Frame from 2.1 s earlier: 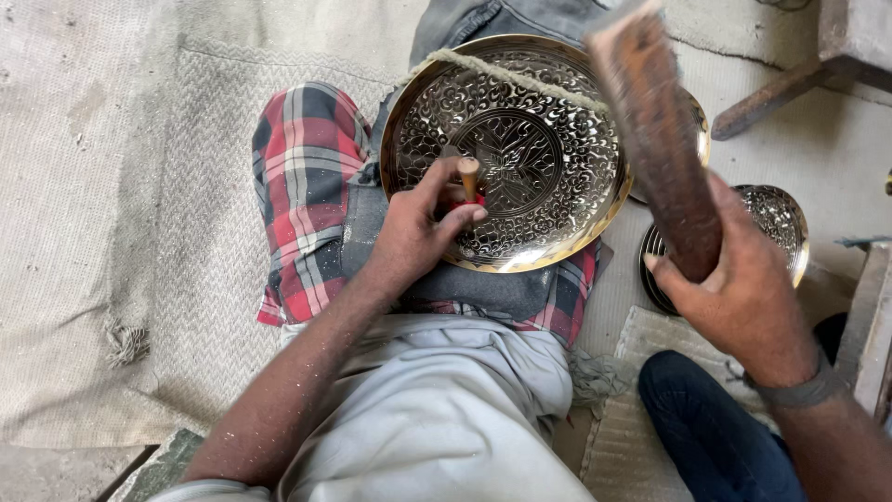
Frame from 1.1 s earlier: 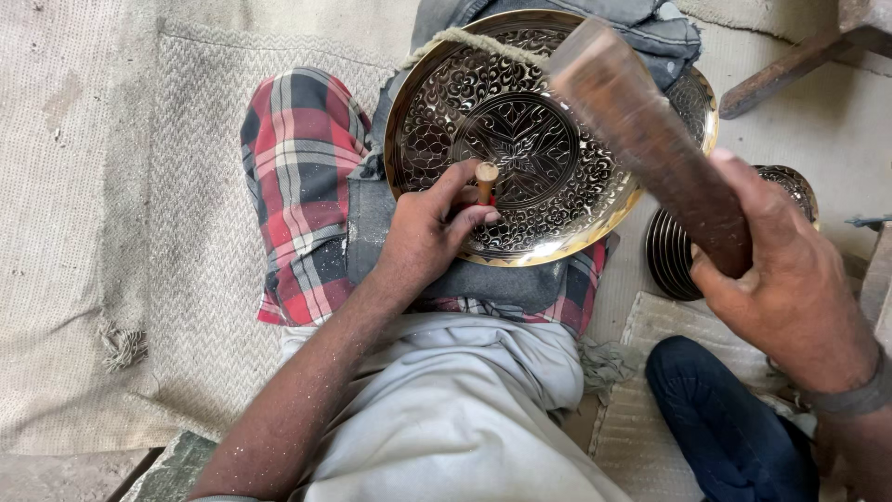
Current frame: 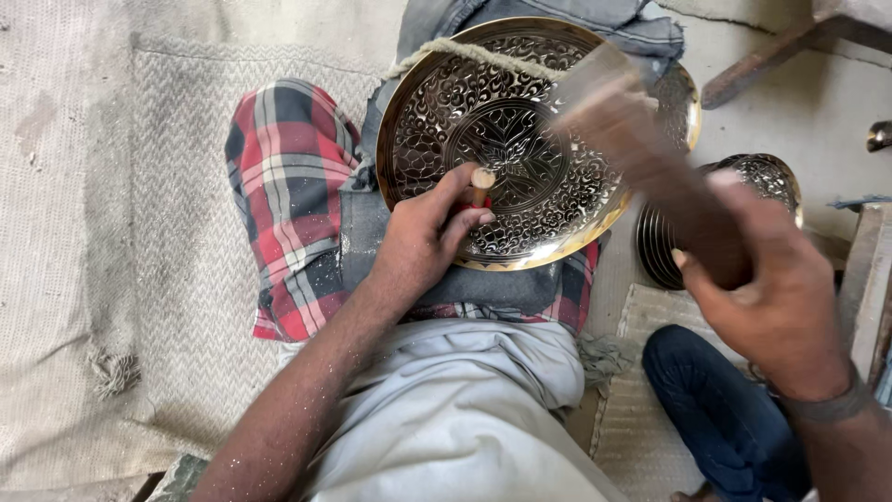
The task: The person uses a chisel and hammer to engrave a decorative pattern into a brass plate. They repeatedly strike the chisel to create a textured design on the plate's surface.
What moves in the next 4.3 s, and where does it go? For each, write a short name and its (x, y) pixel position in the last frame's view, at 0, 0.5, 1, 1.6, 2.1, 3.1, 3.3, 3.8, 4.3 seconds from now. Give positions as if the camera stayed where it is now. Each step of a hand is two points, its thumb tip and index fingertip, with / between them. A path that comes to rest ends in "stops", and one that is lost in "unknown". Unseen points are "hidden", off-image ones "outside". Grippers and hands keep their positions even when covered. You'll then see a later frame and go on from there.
wooden mallet stick: (655, 170) (656, 273) (685, 269) (687, 262) (624, 264) (682, 282) (678, 289) (645, 282) (679, 251)
orange-handled chisel: (479, 191) (537, 208) (534, 217) (528, 222) (535, 221) (545, 237) (543, 237) (540, 229) (537, 206)
left hand: (485, 214)/(478, 167) (519, 227)/(557, 188) (514, 237)/(557, 203) (513, 240)/(558, 208) (515, 236)/(560, 204) (511, 247)/(572, 229) (511, 247)/(574, 229) (512, 240)/(561, 217) (522, 230)/(566, 188)
right hand: (674, 262)/(713, 168) (609, 316)/(654, 278) (620, 303)/(664, 272) (624, 308)/(659, 267) (618, 305)/(645, 278) (609, 305)/(651, 283) (607, 305)/(646, 280) (605, 313)/(651, 282) (633, 298)/(673, 255)

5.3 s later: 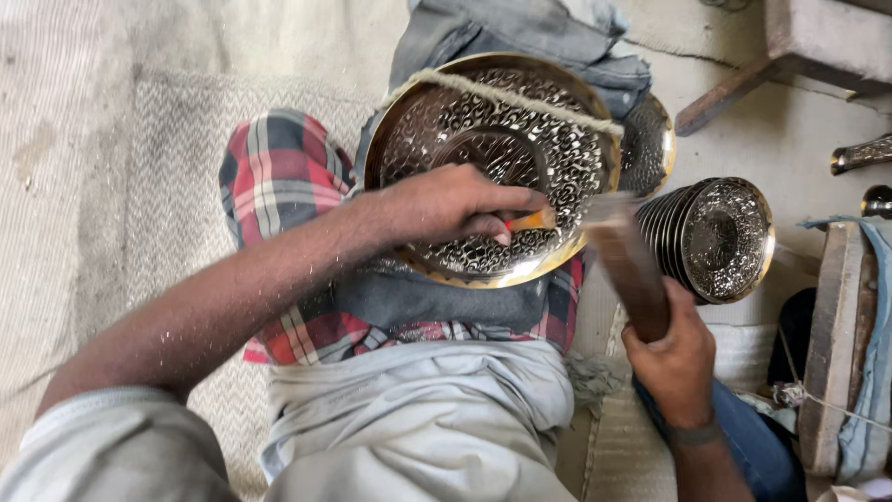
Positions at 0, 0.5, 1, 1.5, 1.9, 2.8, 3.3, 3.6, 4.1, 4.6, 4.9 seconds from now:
wooden mallet stick: (630, 273) (650, 230) (632, 236) (602, 264) (612, 258) (622, 294) (583, 296) (679, 308) (618, 304) (617, 306) (598, 304)
orange-handled chisel: (527, 220) (493, 221) (492, 221) (485, 225) (490, 222) (503, 243) (496, 246) (498, 243) (496, 251) stops
left hand: (508, 242)/(546, 204) (483, 246)/(499, 203) (483, 246)/(498, 201) (481, 249)/(498, 204) (482, 245)/(499, 202) (484, 262)/(522, 228) (479, 259)/(520, 230) (482, 261)/(519, 227) (475, 268)/(516, 235) stops
right hand: (629, 320)/(665, 278) (620, 308)/(681, 241) (633, 304)/(666, 239) (635, 322)/(653, 253) (627, 313)/(656, 257) (597, 341)/(649, 292) (601, 351)/(643, 298) (615, 338)/(679, 307) (583, 346)/(639, 303) (580, 354)/(615, 301) (581, 348)/(624, 299)

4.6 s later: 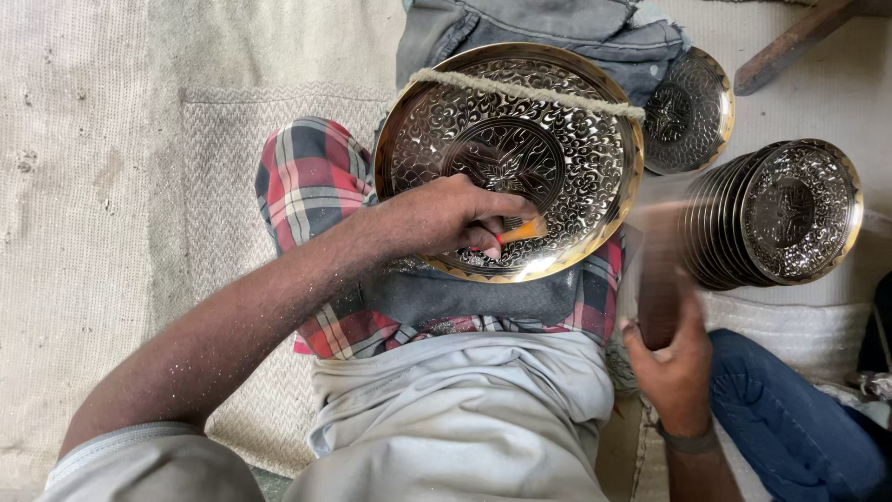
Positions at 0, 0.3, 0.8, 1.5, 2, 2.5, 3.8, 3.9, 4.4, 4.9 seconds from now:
wooden mallet stick: (661, 276) (639, 276) (603, 282) (579, 221) (542, 143) (533, 139) (646, 318) (697, 340) (646, 303) (614, 306)
orange-handled chisel: (519, 233) (518, 234) (515, 236) (425, 217) (422, 210) (422, 208) (547, 261) (548, 263) (543, 263) (540, 267)
left hand: (500, 249)/(540, 217) (499, 254)/(537, 218) (492, 253)/(533, 222) (441, 240)/(414, 201) (443, 232)/(413, 194) (437, 231)/(412, 190) (527, 270)/(576, 253) (525, 271)/(575, 252) (525, 274)/(574, 256) (518, 277)/(571, 264)
right hand: (624, 330)/(657, 271) (624, 324)/(667, 268) (628, 335)/(662, 280) (627, 286)/(620, 207) (613, 209)/(583, 117) (636, 210)/(571, 140) (615, 333)/(646, 320) stops

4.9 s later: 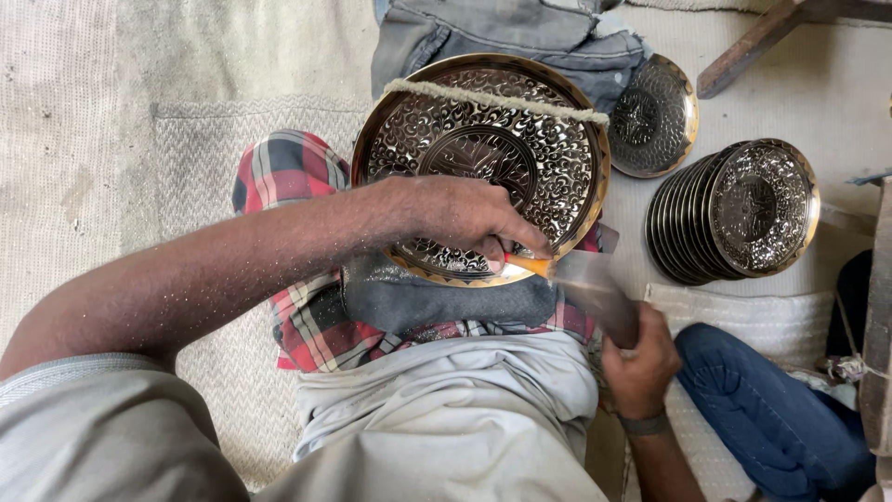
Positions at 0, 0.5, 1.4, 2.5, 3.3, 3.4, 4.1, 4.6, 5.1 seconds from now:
wooden mallet stick: (602, 300) (674, 313) (613, 295) (592, 293) (615, 201) (660, 180) (632, 221) (602, 226) (621, 196)
orange-handled chisel: (525, 262) (529, 259) (532, 261) (526, 256) (485, 204) (484, 204) stops
left hand: (504, 273)/(555, 258) (509, 266)/(553, 248) (512, 272)/(559, 252) (509, 263)/(555, 252) (482, 233)/(491, 182) (481, 233)/(489, 180) (482, 234)/(493, 183) (477, 237)/(489, 188) (474, 239)/(479, 188)
right hand: (608, 327)/(635, 307) (621, 324)/(649, 313) (614, 325)/(649, 300) (602, 325)/(628, 304) (656, 245)/(676, 176) (662, 255)/(671, 191) (652, 264)/(673, 209) (657, 269)/(666, 209) (642, 254)/(661, 190)

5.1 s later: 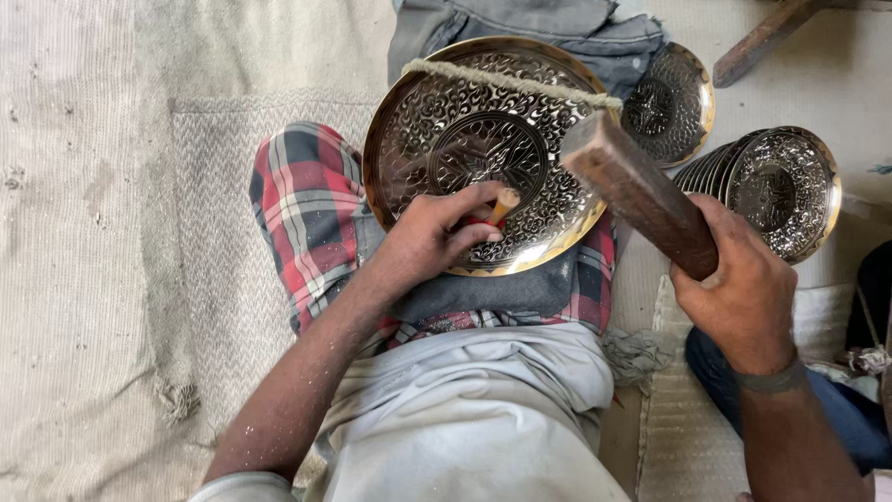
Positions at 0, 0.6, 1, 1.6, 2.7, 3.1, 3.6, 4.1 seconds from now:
wooden mallet stick: (647, 198) (631, 220) (618, 235) (646, 213) (651, 263) (686, 326) (647, 305) (619, 292)
orange-handled chisel: (500, 208) (503, 210) (503, 214) (500, 209) (511, 236) (529, 265) (525, 257) (528, 256)
left hand: (496, 240)/(502, 189) (499, 241)/(509, 190) (500, 243)/(515, 193) (494, 237)/(504, 189) (498, 258)/(525, 220) (501, 278)/(546, 258) (506, 272)/(552, 247) (505, 274)/(544, 245)
right hand: (667, 257)/(688, 194) (675, 263)/(677, 209) (661, 272)/(672, 216) (656, 270)/(679, 213) (605, 310)/(634, 277) (618, 331)/(646, 328) (613, 336)/(640, 315) (624, 338)/(649, 297)

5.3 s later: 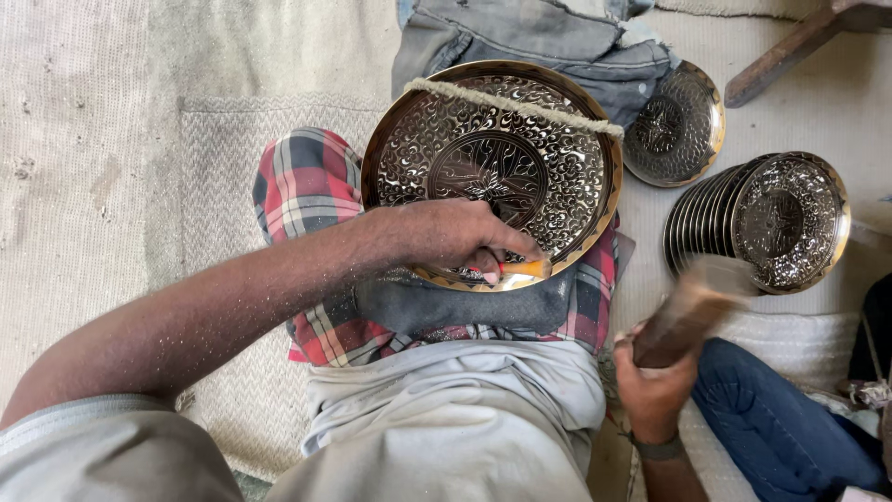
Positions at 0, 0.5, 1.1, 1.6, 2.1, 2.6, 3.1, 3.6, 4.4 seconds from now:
wooden mallet stick: (686, 315) (667, 286) (638, 229) (624, 242) (686, 231) (656, 246) (666, 241) (762, 293) (721, 269)
orange-handled chisel: (523, 268) (510, 196) (507, 205) (502, 209) (510, 211) (508, 214) (505, 200) (527, 233) (528, 236)
left hand: (498, 277)/(541, 258) (503, 231)/(517, 180) (499, 233)/(516, 184) (499, 235)/(518, 189) (501, 238)/(522, 190) (502, 237)/(523, 190) (502, 229)/(517, 177) (509, 254)/(543, 217) (512, 260)/(546, 216)
right hand: (626, 335)/(660, 316) (621, 336)/(651, 306) (666, 286)/(688, 227) (672, 287)/(678, 237) (664, 284)/(711, 228) (667, 301)/(697, 242) (648, 307)/(680, 250) (650, 306)/(704, 281) (653, 313)/(699, 278)

